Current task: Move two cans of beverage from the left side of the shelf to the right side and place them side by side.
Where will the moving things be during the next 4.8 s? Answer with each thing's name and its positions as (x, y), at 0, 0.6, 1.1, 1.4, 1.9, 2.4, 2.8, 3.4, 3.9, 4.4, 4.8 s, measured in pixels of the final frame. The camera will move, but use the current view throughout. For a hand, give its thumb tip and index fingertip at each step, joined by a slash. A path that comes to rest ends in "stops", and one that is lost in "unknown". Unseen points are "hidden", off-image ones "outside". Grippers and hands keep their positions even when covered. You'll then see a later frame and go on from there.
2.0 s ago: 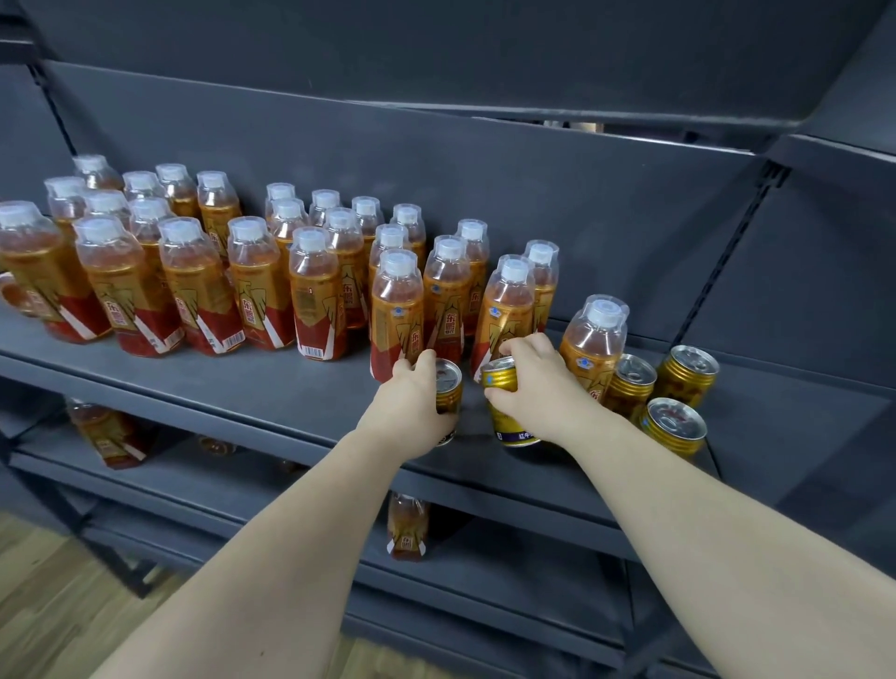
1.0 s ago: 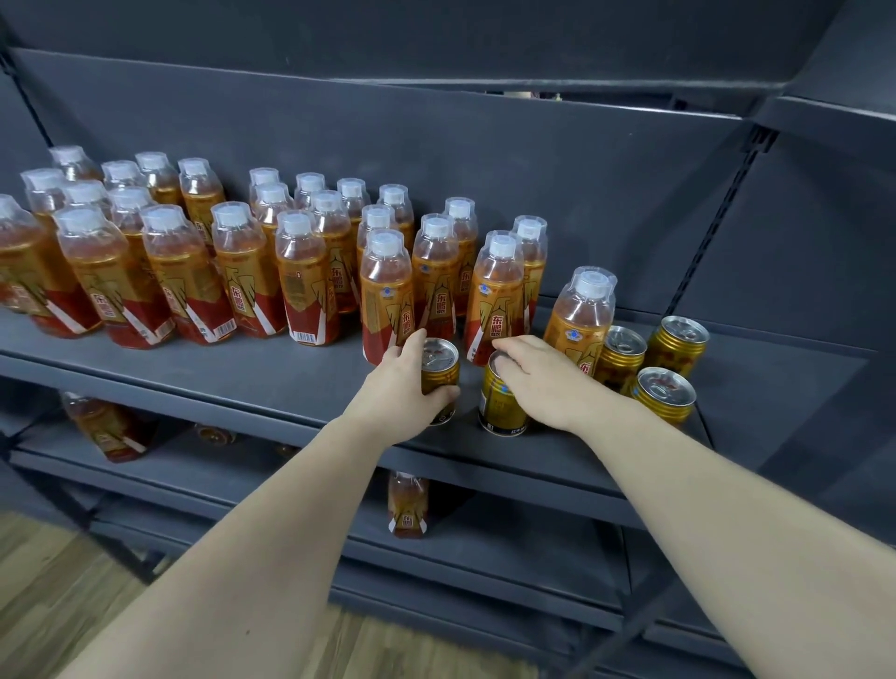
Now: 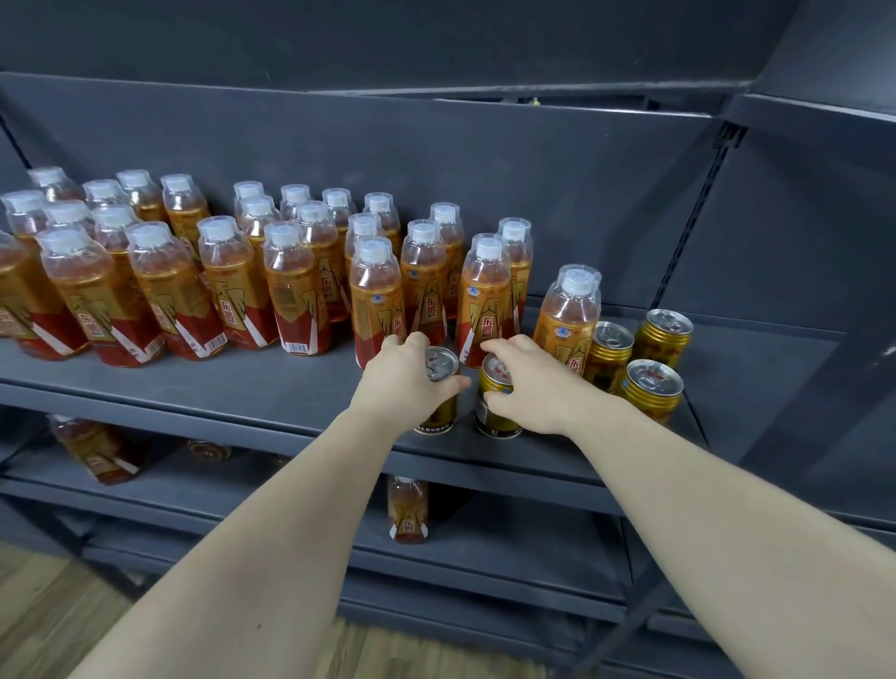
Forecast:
gold beverage can: (438, 389) (442, 388) (448, 388) (447, 388) (443, 388) (453, 385) (515, 423) outside outside outside outside
gold beverage can: (497, 398) (497, 402) (496, 399) (493, 398) (493, 395) (502, 399) (574, 443) outside outside outside outside
left hand: (469, 374)/(429, 348) (464, 376)/(429, 342) (467, 383)/(436, 336) (467, 383)/(438, 339) (465, 396)/(424, 343) (475, 390)/(441, 352) (544, 433)/(501, 379) outside/(822, 600) outside outside outside
right hand: (484, 389)/(480, 336) (465, 386)/(478, 341) (469, 391)/(482, 343) (464, 389)/(484, 343) (470, 400)/(498, 335) (482, 397)/(506, 342) (547, 440)/(576, 381) outside outside outside outside

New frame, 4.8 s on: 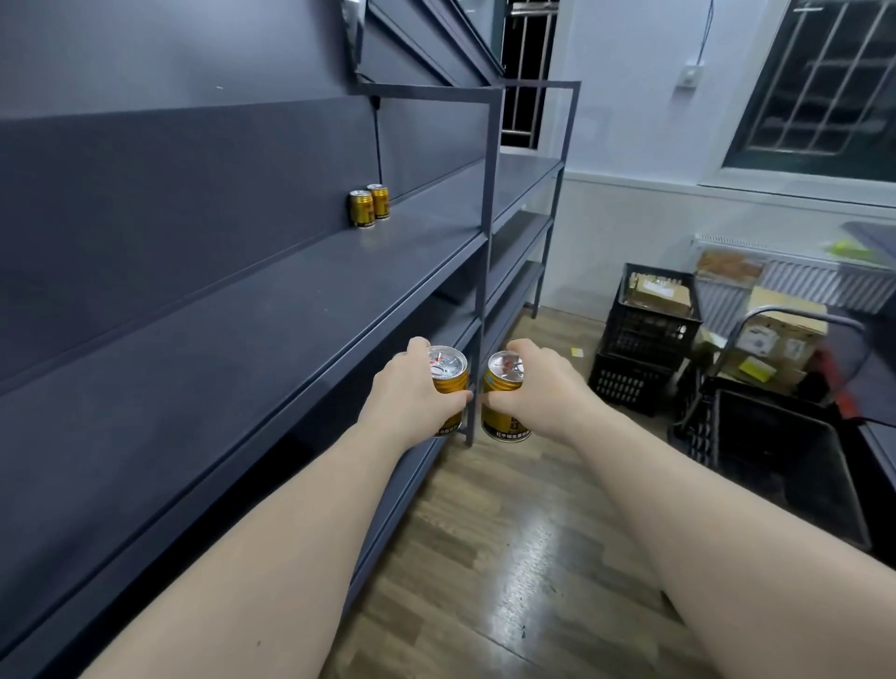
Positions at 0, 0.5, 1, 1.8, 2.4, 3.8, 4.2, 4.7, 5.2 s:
gold beverage can: (449, 386) (495, 302) (504, 262) (459, 216) (441, 202) (392, 195) stops
gold beverage can: (504, 395) (533, 318) (537, 282) (486, 230) (459, 210) (399, 201) stops
left hand: (471, 391)/(433, 354) (510, 309)/(479, 279) (515, 267)/(490, 243) (469, 222)/(447, 206) (445, 210)/(416, 198) (395, 206)/(366, 198) stops
right hand: (484, 392)/(505, 346) (519, 312)/(534, 275) (527, 275)/(537, 248) (477, 224)/(484, 204) (451, 209)/(448, 192) (395, 206)/(389, 188) stops

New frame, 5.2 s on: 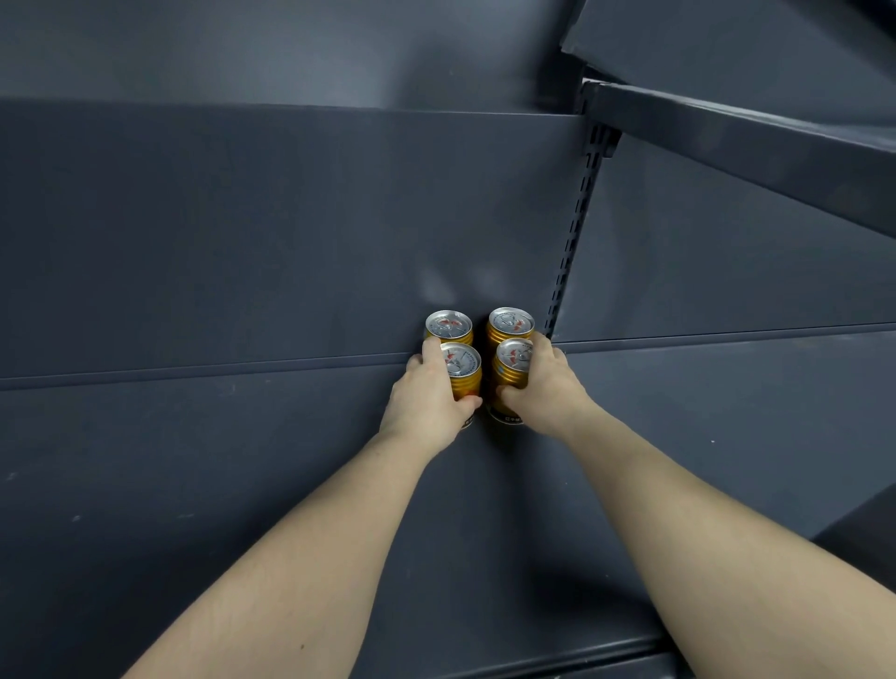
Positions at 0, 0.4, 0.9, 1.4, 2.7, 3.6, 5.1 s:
gold beverage can: (462, 381) (454, 391) (448, 396) (448, 396) hidden hidden hidden
gold beverage can: (511, 379) (513, 383) (512, 385) (532, 380) hidden hidden hidden
left hand: (481, 397)/(440, 346) (456, 408)/(416, 351) (442, 416)/(413, 367) (400, 418)/(369, 383) unknown
right hand: (497, 390)/(525, 334) (509, 374)/(524, 342) (509, 378)/(530, 352) (440, 397)/(448, 357) unknown

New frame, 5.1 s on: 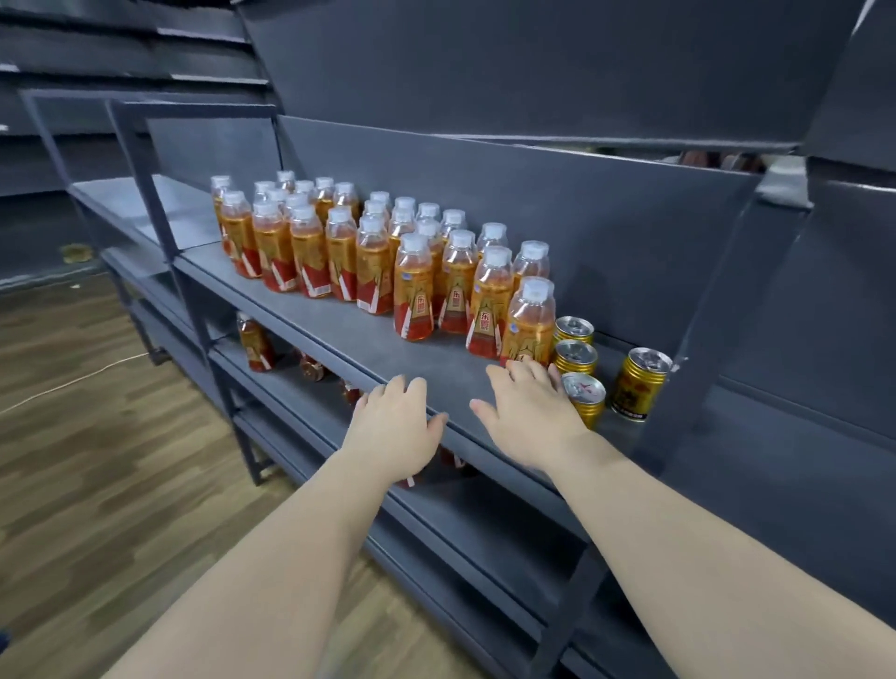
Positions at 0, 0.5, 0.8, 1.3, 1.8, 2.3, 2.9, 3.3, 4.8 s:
gold beverage can: (574, 361) (574, 361) (574, 361) (574, 361) (574, 361) (583, 371) (556, 382) (523, 396) outside
gold beverage can: (582, 399) (582, 399) (582, 399) (582, 399) (559, 419) (578, 420) (565, 429) (545, 446) outside
amber drink bottle with clear cap: (529, 326) (529, 326) (528, 330) (530, 333) (512, 321) (510, 320) (510, 320) (510, 320) hidden
left hand: (444, 410)/(421, 401) (511, 383)/(500, 371) (530, 387)/(544, 363) (520, 386)/(540, 373) (522, 378)/(523, 367) (579, 381)/(589, 326) (554, 387)/(562, 352) (529, 393)/(535, 346) outside
right hand: (476, 393)/(489, 369) (534, 387)/(566, 353) (547, 389)/(588, 362) (547, 388)/(583, 372) (548, 388)/(582, 376) (564, 401)/(598, 388) (544, 415)/(586, 389) (519, 432)/(566, 398) unknown

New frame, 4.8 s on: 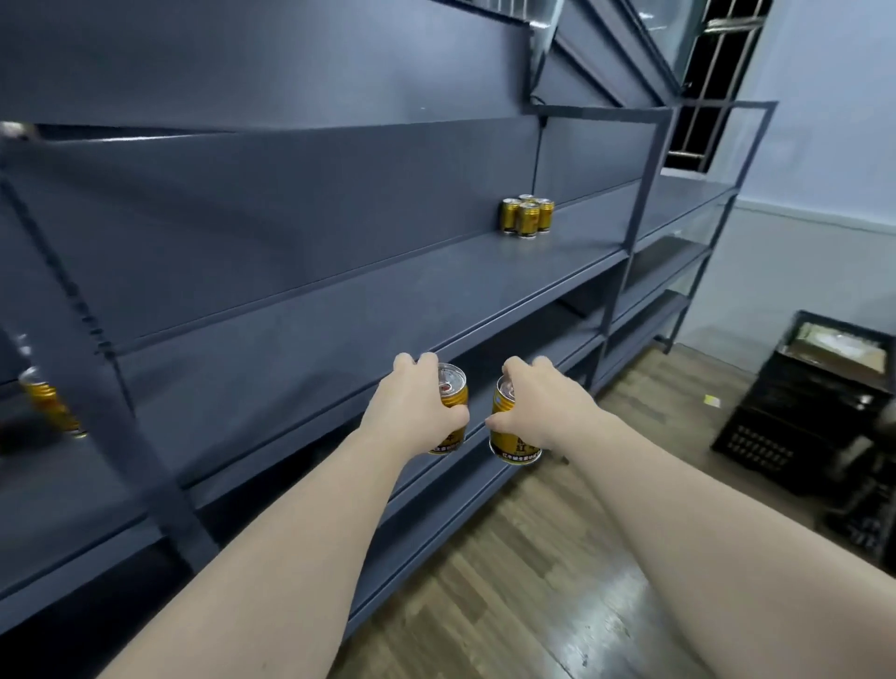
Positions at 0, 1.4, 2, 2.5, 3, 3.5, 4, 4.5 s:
gold beverage can: (449, 406) (631, 305) (623, 263) (613, 245) (622, 224) (586, 215) (561, 209) (565, 206)
gold beverage can: (512, 420) (676, 321) (664, 278) (646, 256) (647, 232) (607, 222) (574, 212) (572, 207)
left hand: (466, 402)/(437, 361) (643, 306)/(624, 281) (633, 266)/(618, 243) (620, 248)/(606, 229) (624, 230)/(607, 214) (583, 223)/(566, 212) (557, 219)/(535, 203) (556, 219)/(533, 204)
right hand: (483, 413)/(507, 369) (657, 316)/(680, 289) (649, 272)/(672, 253) (632, 252)/(651, 236) (632, 233)/(642, 217) (594, 225)/(598, 211) (561, 220)/(562, 204) (557, 220)/(554, 202)

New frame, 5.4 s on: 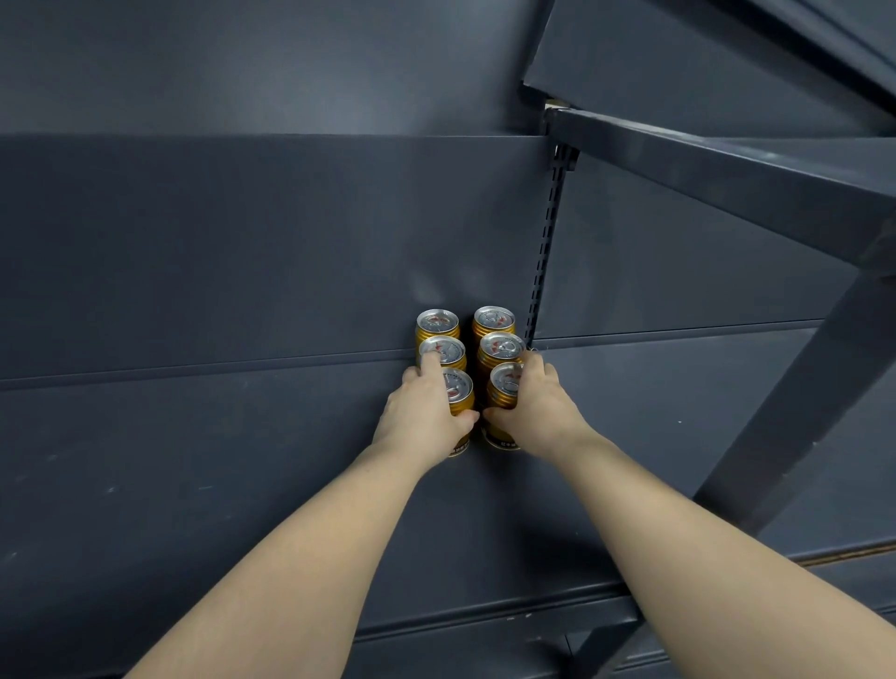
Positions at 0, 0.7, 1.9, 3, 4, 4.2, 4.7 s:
gold beverage can: (458, 407) (451, 422) (366, 510) hidden hidden hidden hidden
gold beverage can: (504, 405) (511, 415) (423, 532) hidden hidden hidden hidden
left hand: (478, 412)/(438, 353) (462, 426)/(418, 371) outside unknown
right hand: (483, 413)/(516, 359) (493, 426)/(532, 363) outside unknown

